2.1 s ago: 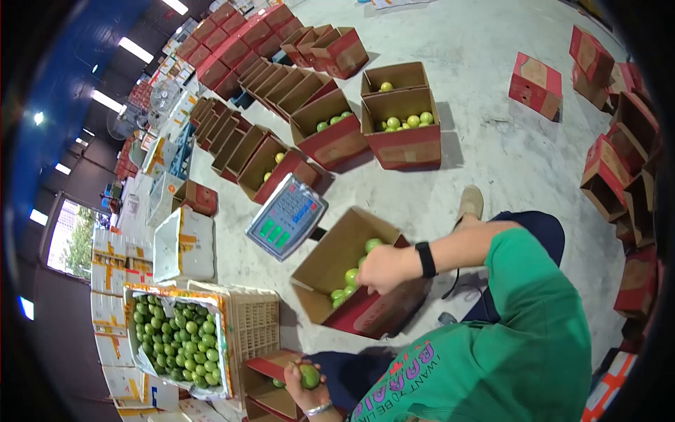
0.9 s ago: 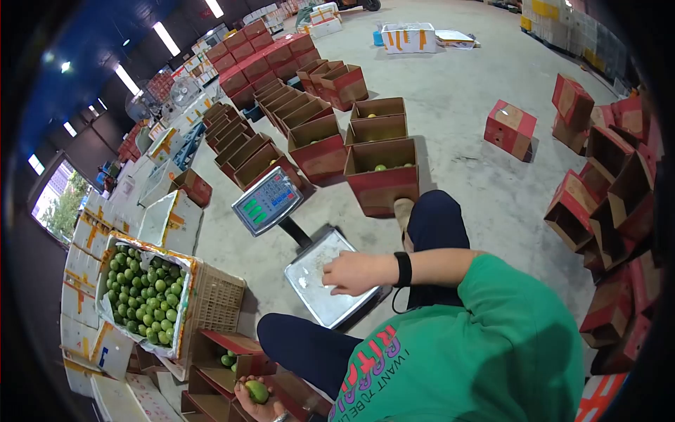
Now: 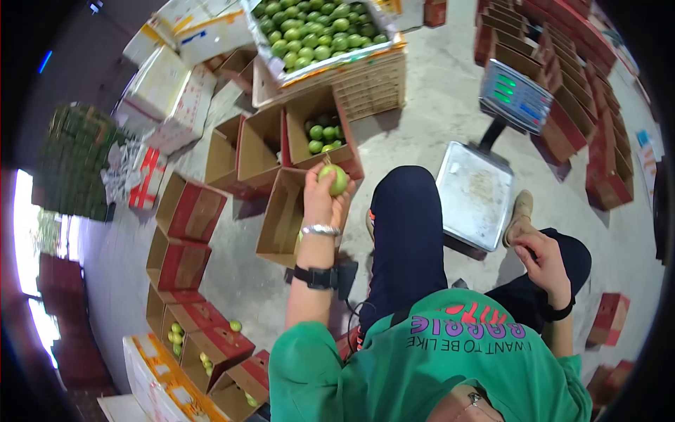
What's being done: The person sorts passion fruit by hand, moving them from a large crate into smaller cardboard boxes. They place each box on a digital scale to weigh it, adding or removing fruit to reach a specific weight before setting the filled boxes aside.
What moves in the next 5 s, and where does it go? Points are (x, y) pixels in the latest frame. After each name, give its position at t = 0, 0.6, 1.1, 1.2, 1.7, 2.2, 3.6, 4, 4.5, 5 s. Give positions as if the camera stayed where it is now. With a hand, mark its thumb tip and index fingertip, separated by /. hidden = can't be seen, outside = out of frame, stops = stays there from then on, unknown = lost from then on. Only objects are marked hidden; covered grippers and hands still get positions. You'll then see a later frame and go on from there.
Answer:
red cardboard box of passion fruit: (322, 132) (319, 130) (404, 112) (446, 116) (479, 180) stops
handful of green passion fruit: hidden hidden hidden hidden hidden hidden (348, 21) (508, 97) hidden hidden
pair of green passion fruit: hidden hidden hidden hidden hidden hidden (319, 34) (411, 44) (487, 136) (455, 103)
left hand: (332, 169)/(327, 160) (346, 131)/(343, 132) (420, 116)/(409, 113) (447, 133)/(442, 128) (461, 128)/(467, 118) (316, 53)/(311, 41) (324, 48)/(323, 30) (416, 50)/(416, 25) (490, 134)/(491, 116) (467, 101)/(460, 90)
right hand: (522, 248)/(522, 243) (463, 182)/(464, 178) (492, 192)/(492, 187) (512, 197)/(512, 191) (602, 188)/(601, 183) (490, 4)/(486, 3) (349, 32)/(347, 22) (507, 112)/(517, 89) (575, 172)/(578, 165) (568, 206)/(569, 203)

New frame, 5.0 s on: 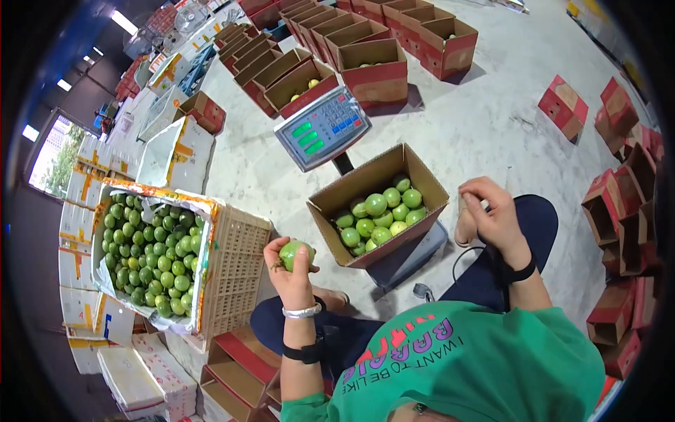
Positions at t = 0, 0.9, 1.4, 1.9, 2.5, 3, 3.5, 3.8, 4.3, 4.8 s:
red cardboard box of passion fruit: (378, 208) (378, 208) (416, 187) (452, 78) hidden hidden hidden hidden hidden hidden
pair of green passion fruit: (296, 256) (327, 263) (287, 257) (283, 293) (369, 239) (301, 306) (317, 360) (317, 360) (317, 360) hidden
left hand: (301, 247)/(286, 239) (312, 244)/(319, 205) (279, 218)/(286, 195) (278, 215)/(302, 206) (297, 247)/(300, 238) (297, 418)/(291, 413) outside outside (394, 416)/(376, 421) outside
right hand: (469, 198)/(466, 194) (359, 219)/(355, 180) (436, 189)/(438, 177) (448, 62)/(448, 61) (344, 187)/(320, 168) (261, 418)/(252, 404) outside outside (314, 410)/(319, 411) (328, 348)/(332, 351)

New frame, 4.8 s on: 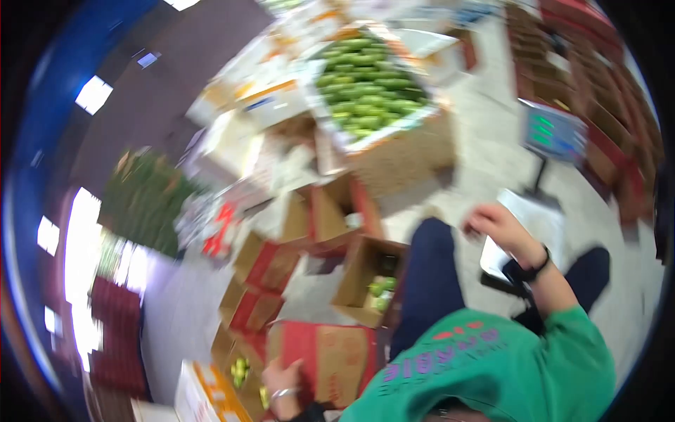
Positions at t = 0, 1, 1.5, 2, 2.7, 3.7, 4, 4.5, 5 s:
red cardboard box of passion fruit: (322, 364) (554, 157) (509, 139) (505, 148) stops
digital platform scale: (533, 206) (523, 203) (521, 161) (519, 137) stops
handful of green passion fruit: hidden hidden hidden hidden (348, 119) (395, 90) (496, 114) hidden hidden
handful of green passion fruit: hidden hidden hidden hidden (400, 105) (469, 106) hidden hidden hidden
left hand: (301, 362)/(289, 360) (525, 179)/(530, 175) (498, 164)/(501, 160) (373, 119)/(362, 104) (367, 132)/(356, 125) (393, 89)/(401, 88) (476, 106)/(474, 92) (364, 127)/(360, 105) (375, 116)/(367, 107)
right hand: (471, 222)/(466, 229) (544, 258)/(538, 273) (525, 210)/(518, 219) (459, 88)/(468, 80) (404, 126)/(403, 118) (460, 100)/(471, 94) (519, 118)/(517, 127) (389, 99)/(388, 83) (398, 110)/(395, 104)

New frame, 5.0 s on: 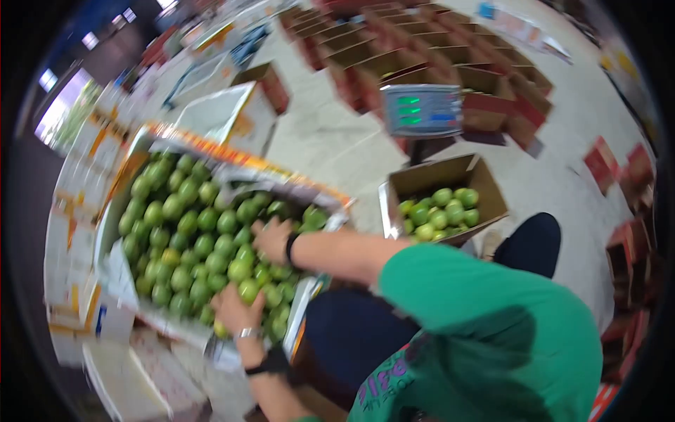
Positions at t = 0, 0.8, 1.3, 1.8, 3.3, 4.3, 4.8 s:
red cardboard box of passion fruit: (445, 203) (445, 203) (445, 203) (446, 206) (313, 117) stops
pair of green passion fruit: (264, 234) (391, 159) (474, 191) (474, 191) hidden hidden hidden
yellow-green passion fruit: (248, 290) (274, 312) (258, 314) (253, 312) (256, 311) outside hidden
left hand: (261, 296)/(237, 289) (288, 312)/(260, 312) (271, 310)/(242, 315) (265, 311)/(237, 314) (269, 310)/(239, 310) outside outside
right hand: (278, 258)/(263, 247) (406, 207)/(399, 171) (543, 227)/(543, 221) (458, 246)/(459, 233) (307, 119)/(306, 116) (351, 383)/(337, 385) (369, 393)/(360, 390)

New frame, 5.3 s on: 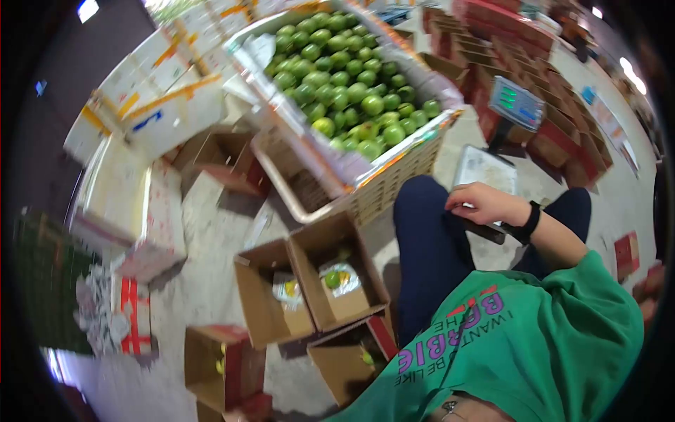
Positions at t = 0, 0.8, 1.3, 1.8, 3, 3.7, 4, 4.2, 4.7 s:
red cardboard box of passion fruit: (234, 411) outside hidden hidden (515, 151) stops
handful of green passion fruit: hidden hidden hidden hidden hidden (353, 92) (368, 89) (369, 88) (377, 86)
left hand: (234, 406)/(228, 411) outside unknown

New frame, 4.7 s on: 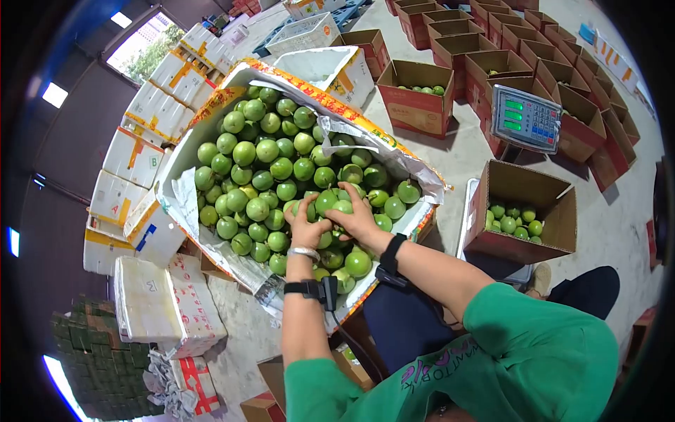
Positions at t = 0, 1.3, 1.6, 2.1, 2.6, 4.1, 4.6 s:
pair of green passion fruit: hidden hidden (369, 218) (447, 183) hidden hidden hidden
left hand: (330, 226)/(315, 196) (365, 267)/(326, 237) (366, 280)/(331, 244) (353, 281)/(338, 248) (328, 274)/(318, 255) (333, 294)/(322, 276) (318, 261)/(322, 254)
right hand: (329, 214)/(342, 183) (404, 245)/(385, 209) (385, 252)/(358, 228) (428, 218)/(436, 180) (418, 312)/(409, 278) (357, 286)/(351, 264) (336, 267)/(339, 256)

